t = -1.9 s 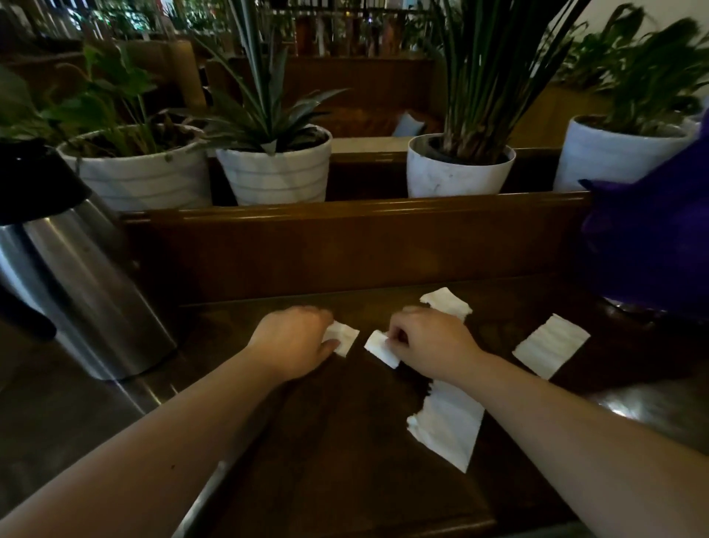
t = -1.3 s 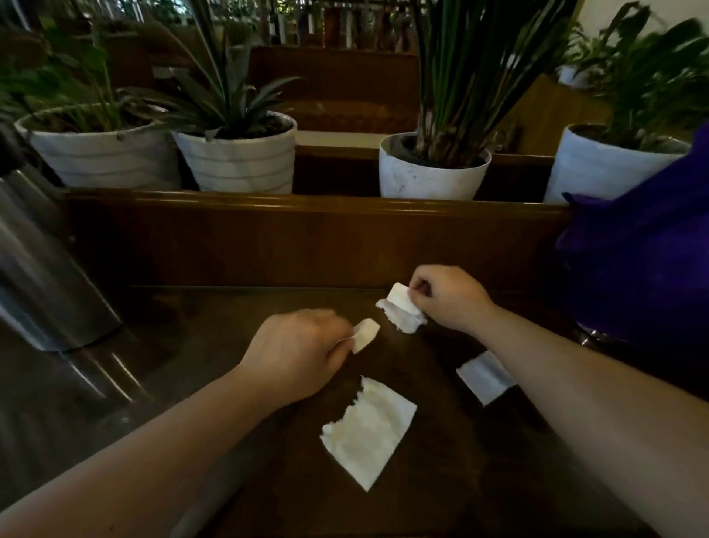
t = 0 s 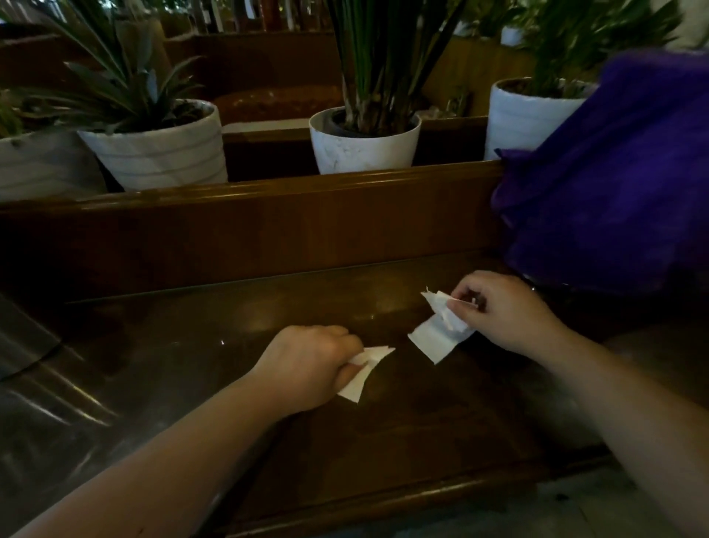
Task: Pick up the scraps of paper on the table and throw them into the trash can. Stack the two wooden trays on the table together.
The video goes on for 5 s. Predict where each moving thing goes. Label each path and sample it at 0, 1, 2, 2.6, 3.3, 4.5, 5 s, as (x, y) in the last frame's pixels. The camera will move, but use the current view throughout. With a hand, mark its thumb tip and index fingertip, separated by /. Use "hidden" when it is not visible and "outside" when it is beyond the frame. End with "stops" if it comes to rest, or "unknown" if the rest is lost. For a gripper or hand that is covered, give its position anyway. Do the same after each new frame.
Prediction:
ragged white paper scrap: (445, 308) (493, 338) outside hidden hidden hidden hidden
large torn white paper scrap: (362, 371) (441, 361) outside outside outside hidden hidden
rectangular white paper scrap: (439, 336) (494, 349) outside outside hidden hidden hidden
left hand: (365, 361)/(364, 355) (450, 349)/(445, 347) outside outside outside outside unknown
right hand: (446, 302)/(448, 302) (492, 343)/(494, 339) outside outside outside unknown

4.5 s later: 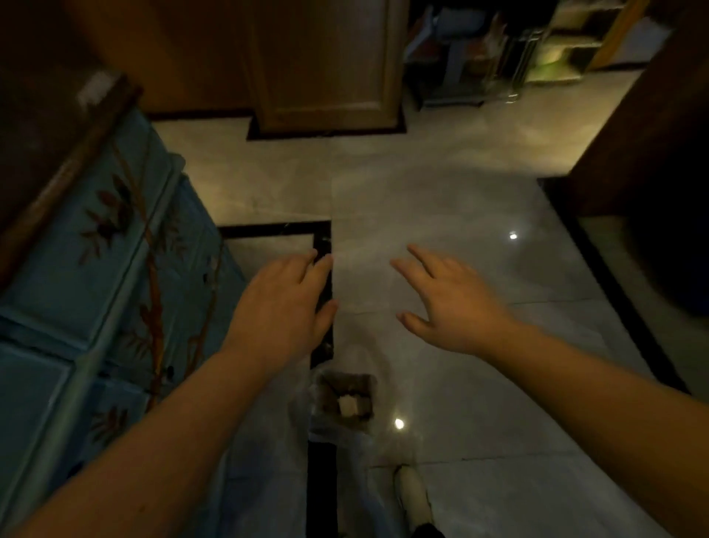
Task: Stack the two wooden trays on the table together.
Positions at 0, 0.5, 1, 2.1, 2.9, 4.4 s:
left hand: (334, 302)/(322, 259) outside unknown
right hand: (397, 314)/(396, 258) outside unknown

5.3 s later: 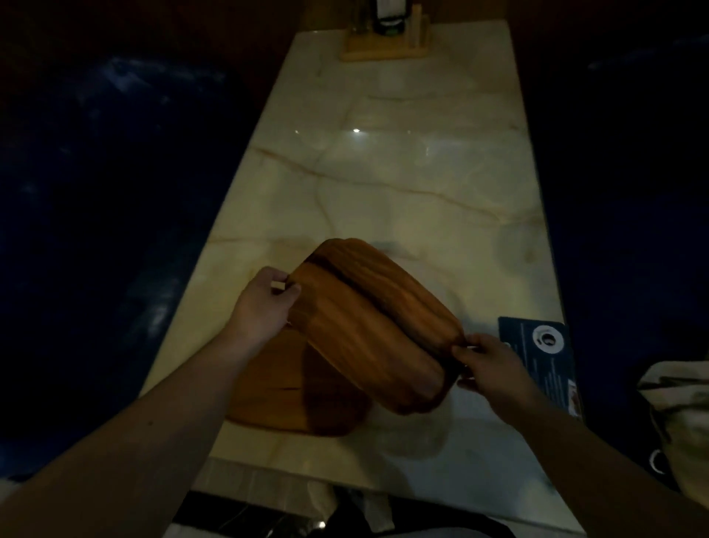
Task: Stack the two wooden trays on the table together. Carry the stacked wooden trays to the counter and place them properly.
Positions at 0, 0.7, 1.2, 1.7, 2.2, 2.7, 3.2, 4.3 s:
wooden tray with dark stripe: (374, 325) (290, 376) (297, 376) (297, 377) (294, 375) (291, 375) (297, 366) outside
plain wooden tray: (297, 383) hidden hidden hidden hidden hidden hidden outside
left hand: (299, 280)/(292, 277) (214, 391)/(206, 386) (220, 390)/(214, 386) (222, 391)/(213, 387) (224, 368)/(213, 360) (241, 349)/(233, 355) (224, 342)/(223, 335) outside
right hand: (453, 348)/(454, 344) (360, 347)/(360, 345) (365, 346)/(368, 345) (366, 353)/(370, 350) (367, 358)/(379, 342) (365, 376)/(366, 391) (378, 355)/(383, 364) outside

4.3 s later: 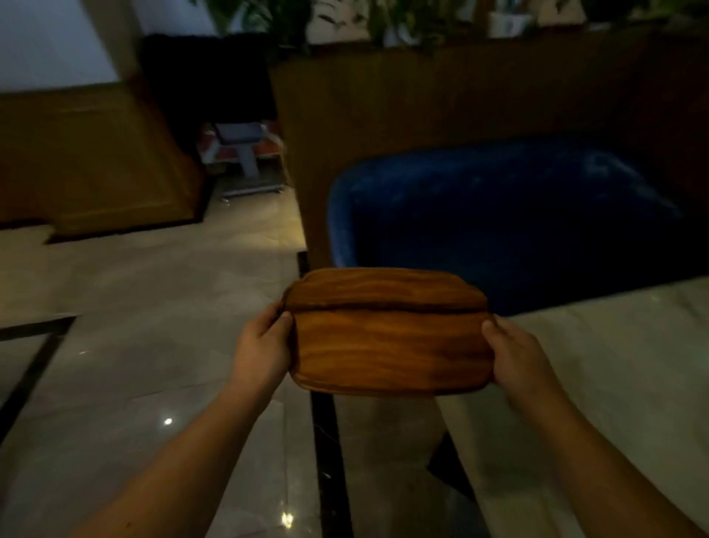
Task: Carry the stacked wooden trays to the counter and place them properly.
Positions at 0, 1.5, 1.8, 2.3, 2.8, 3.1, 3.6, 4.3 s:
wooden tray with dark stripe: (389, 331) outside outside hidden hidden hidden hidden hidden
plain wooden tray: (389, 337) outside outside hidden hidden hidden hidden hidden
left hand: (286, 310)/(303, 302) outside unknown
right hand: (482, 317)/(463, 318) outside outside outside unknown

